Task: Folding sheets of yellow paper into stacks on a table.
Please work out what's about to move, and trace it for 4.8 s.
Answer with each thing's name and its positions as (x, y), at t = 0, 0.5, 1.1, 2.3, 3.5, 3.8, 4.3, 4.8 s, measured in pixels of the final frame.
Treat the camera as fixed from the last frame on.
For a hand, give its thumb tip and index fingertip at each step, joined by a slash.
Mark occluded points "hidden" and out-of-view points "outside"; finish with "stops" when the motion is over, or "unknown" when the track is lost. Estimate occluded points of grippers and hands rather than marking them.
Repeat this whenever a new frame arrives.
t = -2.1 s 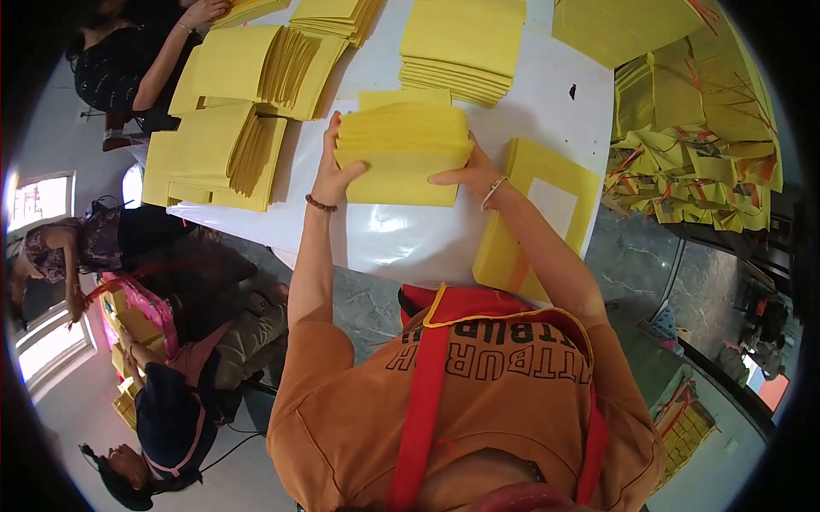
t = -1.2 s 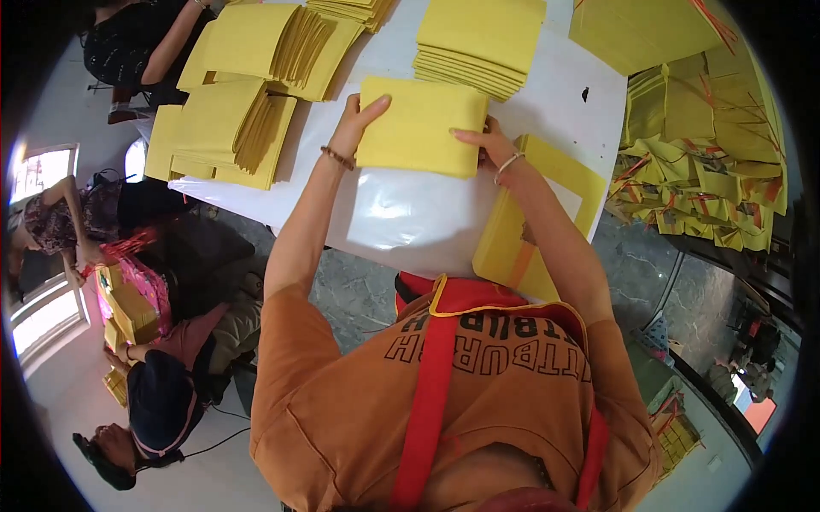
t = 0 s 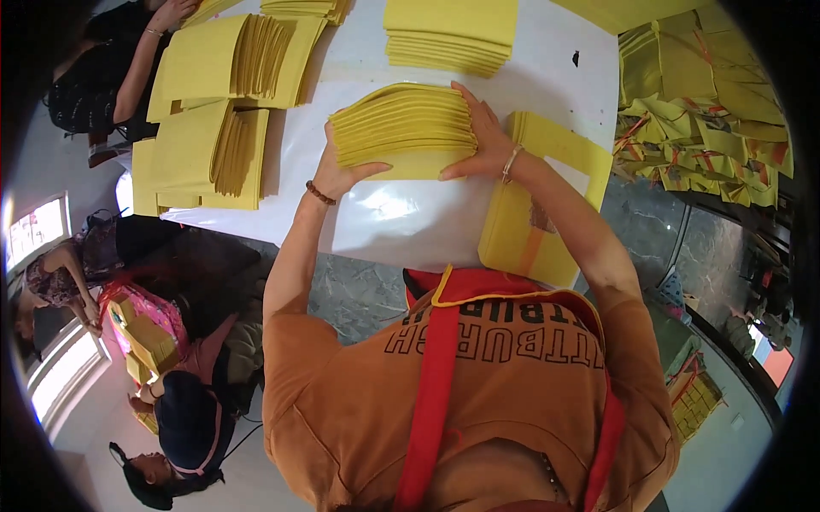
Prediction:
stack of folded yellow paper: (402, 129) (400, 124) (423, 104) (426, 96) stops
left hand: (386, 174)/(351, 112) (371, 157)/(356, 114) (373, 100)/(366, 86) (445, 133)/(454, 108) (441, 133)/(452, 104) (446, 125)/(459, 104) (442, 137)/(458, 114) (445, 142)/(459, 117)
right hand: (445, 177)/(455, 85) (435, 147)/(445, 86) (460, 85)/(441, 93) (459, 75)/(454, 74) (463, 142)/(479, 122) (457, 133)/(477, 117) (466, 133)/(476, 117) (479, 137)/(481, 114)

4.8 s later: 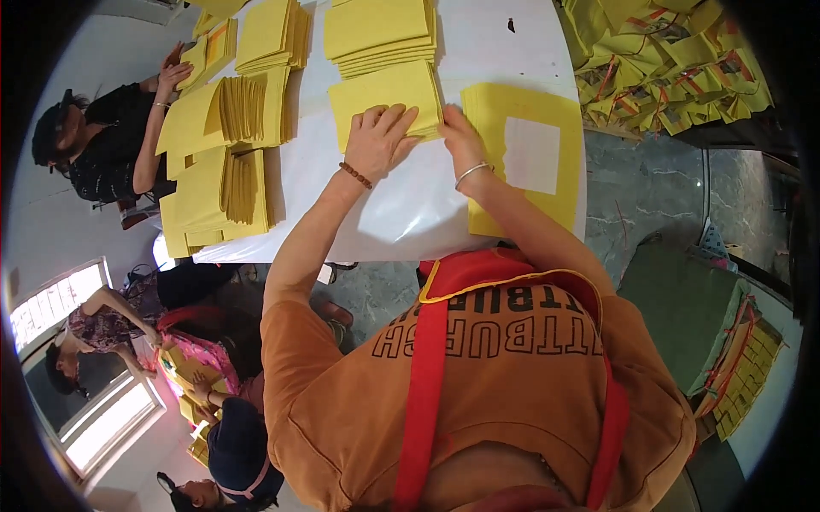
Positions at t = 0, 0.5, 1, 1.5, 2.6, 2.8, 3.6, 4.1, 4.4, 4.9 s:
stack of folded yellow paper: (384, 102) (386, 109) (390, 108) (389, 107) (381, 127) (381, 128) (390, 93) (384, 93) (381, 91) (377, 90)
left hand: (411, 136)/(414, 111) (359, 129)/(344, 129) (363, 119)/(365, 128) (358, 117)/(358, 125) (364, 166)/(360, 144) (369, 169)/(361, 143) (354, 95)/(352, 97) (352, 96)/(346, 100) (354, 91)/(343, 95) (311, 105)/(296, 107)
right hand: (437, 122)/(437, 104) (416, 110)/(428, 95) (420, 105)/(421, 97) (421, 105)/(423, 97) (421, 146)/(416, 86) (417, 146)/(420, 86) (416, 71)/(430, 95) (417, 102)/(428, 76) (431, 117)/(418, 103) (541, 139)/(541, 108)

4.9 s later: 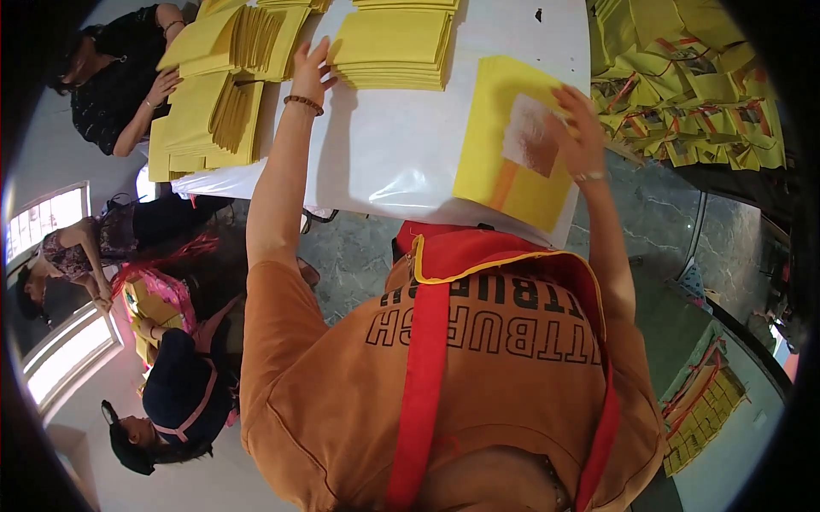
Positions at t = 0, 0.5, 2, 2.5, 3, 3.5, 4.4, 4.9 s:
left hand: (328, 42)/(313, 44) (472, 145)/(458, 130) (406, 69)/(421, 26) (408, 66)/(408, 14) (409, 62)/(413, 20) (407, 66)/(428, 31) (404, 65)/(419, 32) (412, 79)/(422, 29)
right hand: (548, 120)/(555, 92) (560, 160)/(558, 149) (575, 167)/(567, 155) (574, 166)/(567, 155) (574, 164)/(568, 152) (573, 165)/(568, 153) stops

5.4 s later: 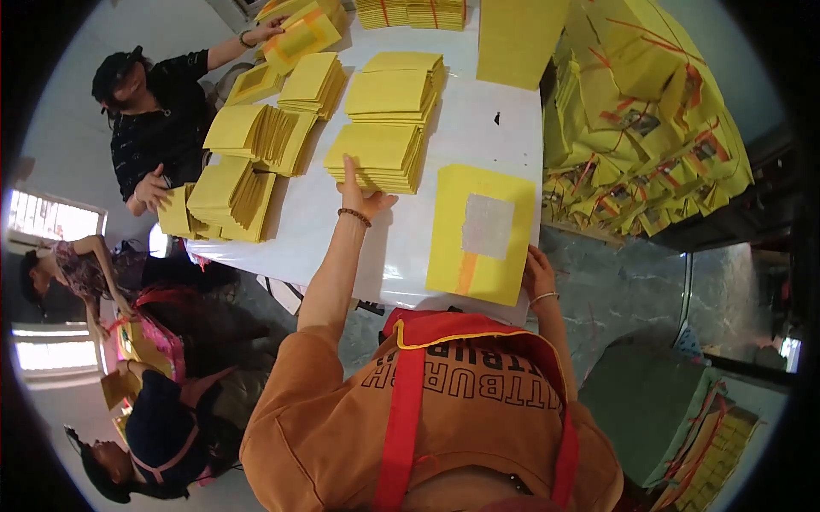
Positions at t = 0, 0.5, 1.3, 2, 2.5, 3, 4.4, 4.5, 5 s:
stack of folded yellow paper: (375, 154) (391, 130) (402, 91) (399, 94) (399, 94) (399, 94) hidden hidden hidden
stack of folded yellow paper: (389, 96) (389, 96) (411, 38) (410, 38) hidden hidden hidden hidden hidden
stack of folded yellow paper: (406, 63) (406, 63) (421, 19) (419, 16) hidden hidden hidden hidden hidden
pile of flat yellow sheets with silver foil: (482, 232) (482, 232) (482, 232) (482, 232) (480, 230) (467, 219) stops
left hand: (348, 158)/(362, 167) (380, 122)/(384, 132) (392, 77)/(394, 91) (384, 96)/(390, 110) (437, 221)/(430, 216) (430, 202)/(425, 198) (436, 277)/(445, 252) (436, 276)/(444, 252) (434, 266)/(436, 256)
right hand: (528, 253)/(524, 245) (532, 254)/(528, 248) (536, 259)/(533, 255) (537, 258)/(532, 255) (524, 238)/(511, 245) (513, 206)/(505, 203) (493, 266)/(492, 254) stops

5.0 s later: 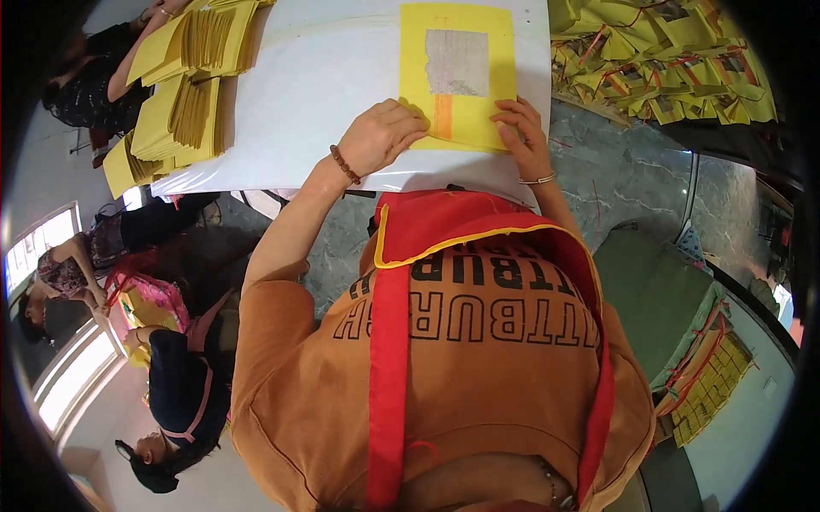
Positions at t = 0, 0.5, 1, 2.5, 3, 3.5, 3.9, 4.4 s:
left hand: (421, 138)/(422, 125) (416, 110)/(412, 111) (410, 113)/(410, 115) (421, 148)/(445, 122) (418, 119)/(425, 110) (415, 147)/(434, 121) (419, 129)/(423, 123) (421, 118)/(421, 113)
right hand: (498, 130)/(495, 120) (496, 135)/(497, 109) (493, 136)/(496, 110) (499, 111)/(497, 104) (503, 119)/(499, 105) (506, 107)/(501, 102) (508, 106)/(501, 101) (496, 121)/(498, 103)

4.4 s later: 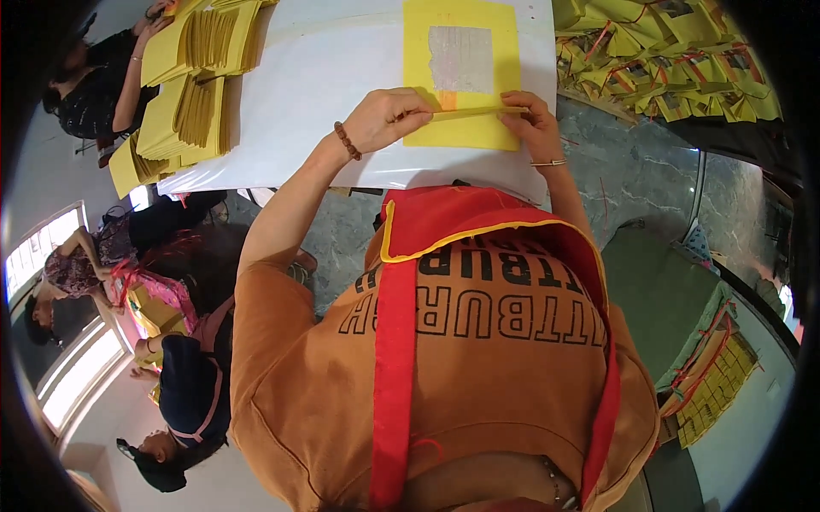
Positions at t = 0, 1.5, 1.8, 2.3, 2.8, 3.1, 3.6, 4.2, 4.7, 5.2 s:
thin bunch of yellow sheets with silver foil: (461, 76) (460, 75) (460, 75) (459, 76) (459, 75) (460, 76) (461, 74) (461, 74) (460, 80) (463, 118)
left hand: (426, 116)/(426, 111) (425, 115)/(426, 120) (424, 114)/(427, 119) (425, 115)/(427, 120) (434, 117)/(472, 111) (426, 107)/(453, 100) (431, 105)/(449, 96) (435, 108)/(445, 74) (403, 99)/(423, 66) (410, 143)/(431, 121)
right hand: (502, 118)/(504, 100) (501, 123)/(503, 97) (503, 122)/(503, 96) (502, 122)/(503, 97) (507, 117)/(516, 97) (499, 140)/(504, 116) (499, 120)/(504, 112) (495, 109)/(519, 63) (497, 103)/(498, 91) (504, 152)/(503, 143)

